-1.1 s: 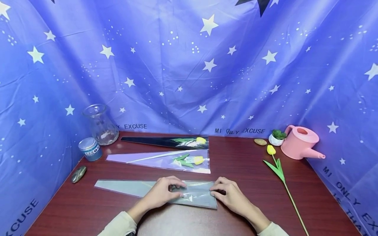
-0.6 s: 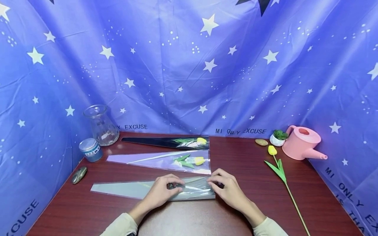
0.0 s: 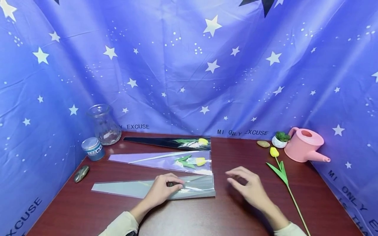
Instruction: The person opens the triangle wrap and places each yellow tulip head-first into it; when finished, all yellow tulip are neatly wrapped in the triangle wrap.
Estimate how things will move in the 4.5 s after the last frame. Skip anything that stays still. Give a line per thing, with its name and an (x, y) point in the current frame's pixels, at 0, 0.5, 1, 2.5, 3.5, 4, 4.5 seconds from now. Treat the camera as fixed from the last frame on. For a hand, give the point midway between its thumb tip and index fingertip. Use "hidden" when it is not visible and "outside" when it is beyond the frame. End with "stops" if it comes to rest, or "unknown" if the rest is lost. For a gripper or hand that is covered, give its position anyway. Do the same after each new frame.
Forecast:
yellow tulip with green stem: (287, 183) (287, 183) (287, 183) (290, 159) (257, 175) (240, 177) (234, 176)
right hand: (231, 179) (297, 185) (297, 194) (286, 168) (248, 178) (232, 181) (226, 181)

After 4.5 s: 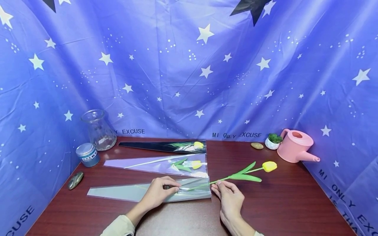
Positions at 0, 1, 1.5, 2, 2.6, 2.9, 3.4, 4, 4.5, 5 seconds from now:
yellow tulip with green stem: (229, 177) (225, 184) (224, 184) (225, 185) (220, 184) (213, 185) (193, 187) (187, 188) stops
right hand: (222, 182) (242, 169) (256, 171) (251, 179) (250, 183) (244, 185) (225, 188) (215, 189) (223, 187) (229, 188)

